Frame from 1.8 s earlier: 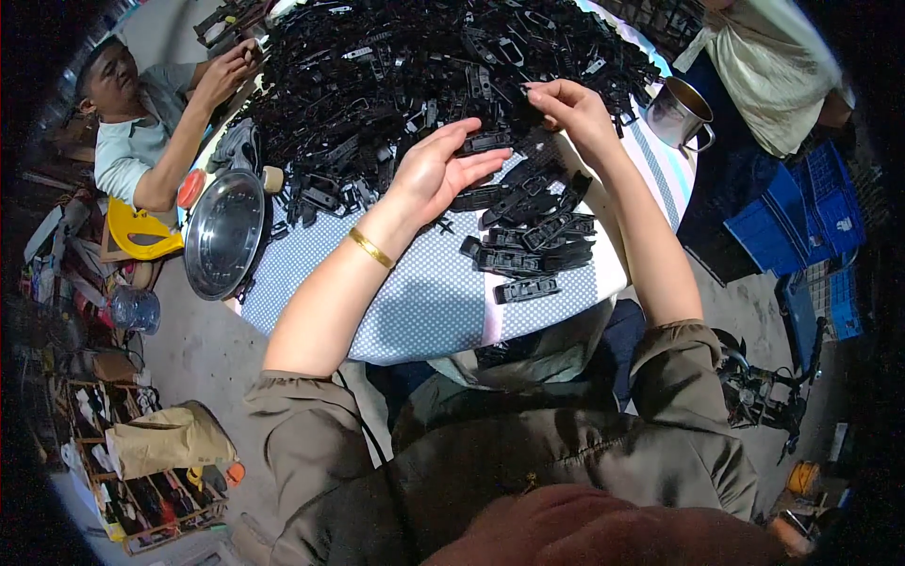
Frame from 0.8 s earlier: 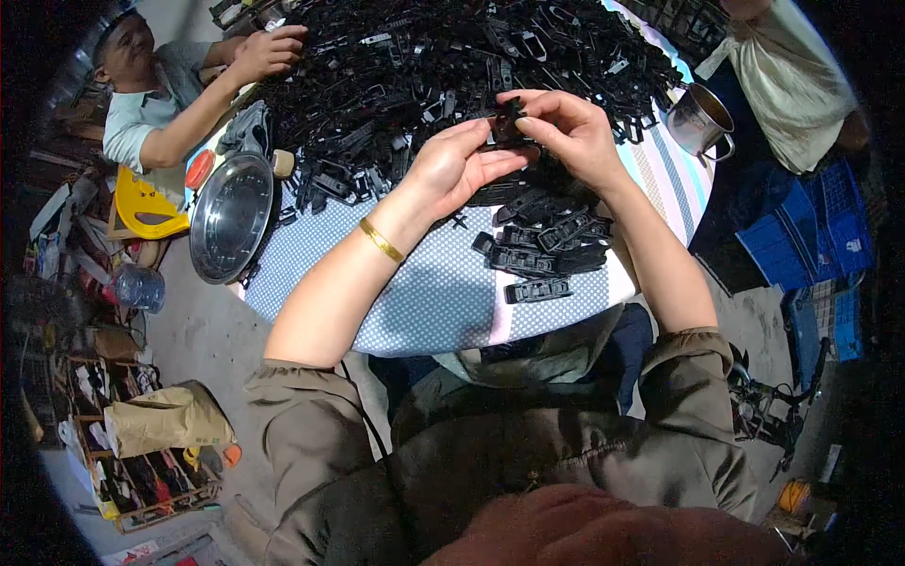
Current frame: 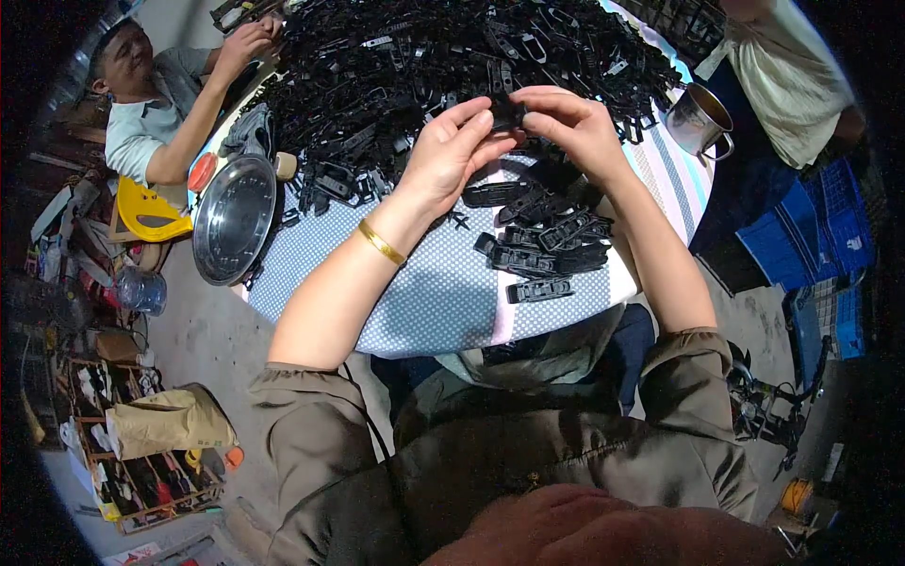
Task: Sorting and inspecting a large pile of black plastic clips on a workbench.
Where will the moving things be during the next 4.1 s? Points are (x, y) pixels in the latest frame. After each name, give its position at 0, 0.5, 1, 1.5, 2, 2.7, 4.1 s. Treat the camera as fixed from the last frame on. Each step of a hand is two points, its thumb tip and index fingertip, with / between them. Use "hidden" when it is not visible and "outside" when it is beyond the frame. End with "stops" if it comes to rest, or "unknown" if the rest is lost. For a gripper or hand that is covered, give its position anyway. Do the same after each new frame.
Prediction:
black plastic clip: (505, 119) (506, 116) (505, 123) (503, 118) (513, 193) hidden hidden
left hand: (485, 112)/(489, 103) (487, 113)/(493, 103) (494, 124)/(498, 106) (503, 126)/(503, 97) (531, 213)/(549, 197) (408, 51)/(404, 50) (473, 104)/(503, 122)
right hand: (528, 124)/(518, 102) (527, 125)/(521, 99) (524, 125)/(514, 102) (544, 110)/(528, 101) (559, 150)/(535, 138) (534, 101)/(529, 86) (512, 129)/(512, 115)

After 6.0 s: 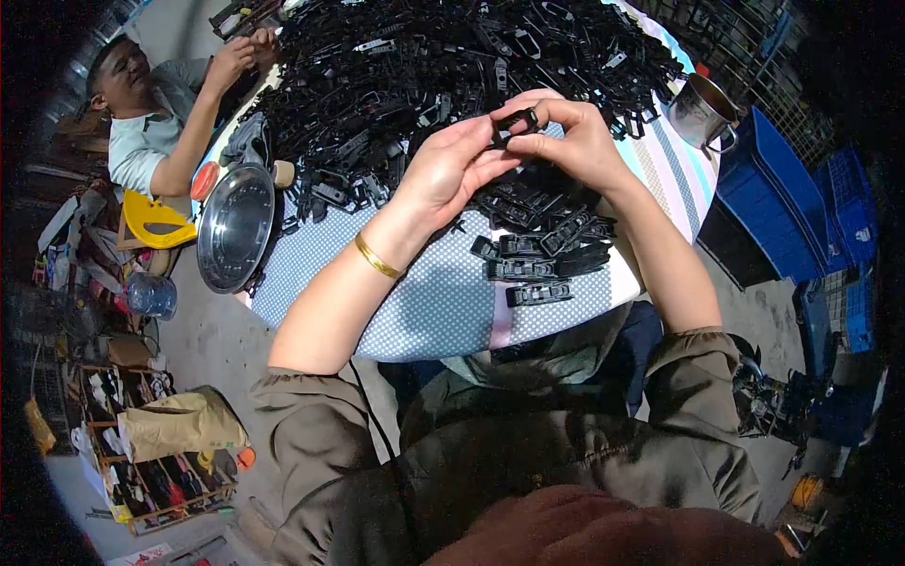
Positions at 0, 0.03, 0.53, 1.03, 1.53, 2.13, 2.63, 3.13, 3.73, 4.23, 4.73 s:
bunch of assembled black clips: (543, 242) (543, 242) (543, 242) (550, 238) (567, 293) (552, 343) (542, 356) hidden hidden hidden hidden
small bunch of black clips: hidden hidden hidden hidden (538, 203) (538, 203) (546, 238) (540, 304) hidden hidden hidden
large pile of black plastic parts: (436, 76) (436, 76) (436, 76) (436, 76) (436, 76) (436, 76) (436, 76) (436, 76) (436, 76) (436, 76) (410, 75)
left hand: (485, 121)/(508, 118) (488, 123)/(509, 119) (487, 118)/(488, 93) (512, 178)/(512, 143) (554, 350)/(571, 277) (540, 412)/(544, 395) (549, 266)/(525, 185) (559, 377)/(589, 324) (564, 388)/(571, 374) (587, 327)/(609, 274) (593, 311)/(623, 289)
right hand: (516, 142)/(528, 137) (515, 144)/(529, 140) (509, 122)/(497, 116) (600, 193)/(578, 161) (574, 316)/(593, 255) (585, 383)/(602, 365) (533, 206)/(531, 165) (565, 362)/(586, 302) (576, 306)/(579, 278) (501, 44)/(502, 13) outside

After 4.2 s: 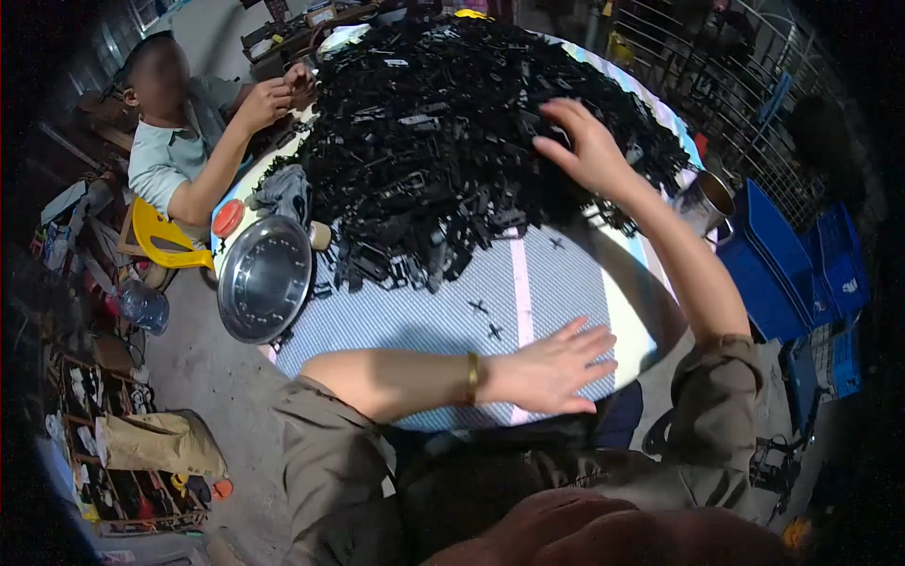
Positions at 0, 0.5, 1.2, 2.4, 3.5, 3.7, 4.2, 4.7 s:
large pile of black plastic parts: (460, 141) (458, 160) (471, 161) (471, 150) (497, 175) (507, 175) (519, 197) (519, 197)
left hand: (591, 407)/(613, 361) (594, 390)/(621, 370) (581, 321)/(586, 297) (542, 296)/(552, 247) (522, 249)/(530, 228) (517, 250)/(522, 237) (487, 204)/(490, 196) (494, 211)/(501, 204)
right hand: (543, 143)/(547, 110) (457, 70)/(477, 37) (496, 158)/(492, 145) (576, 65)/(583, 73) (581, 239)/(590, 188) (590, 198)/(607, 154) (560, 216)/(561, 203) (532, 249)/(533, 214)

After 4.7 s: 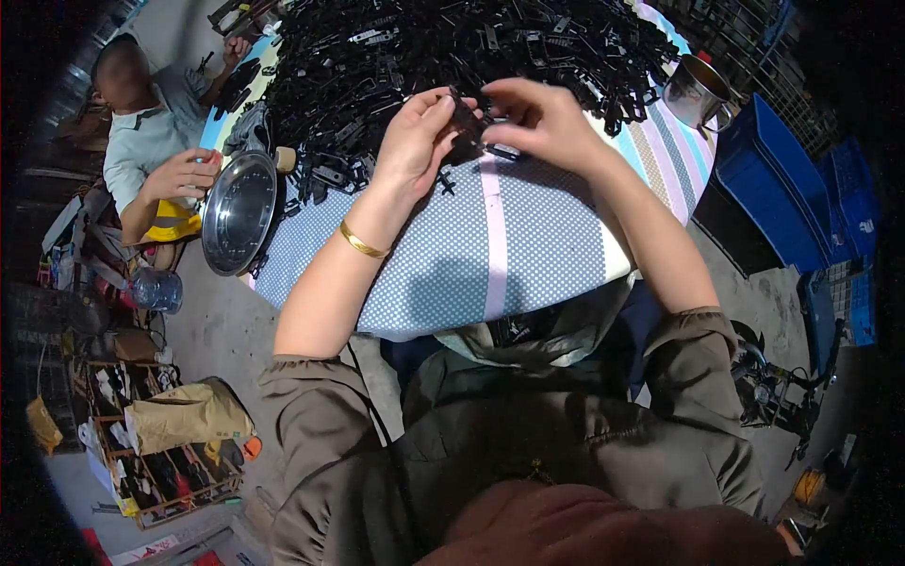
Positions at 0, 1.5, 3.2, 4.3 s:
black plastic clip: (465, 120) (482, 116) (485, 122) (512, 146)
left hand: (446, 97)/(456, 92) (490, 120)/(482, 102) (487, 126)/(486, 94) (499, 150)/(500, 142)
right hand: (492, 129)/(488, 94) (496, 113)/(508, 109) (520, 117)/(521, 100) (529, 152)/(535, 151)

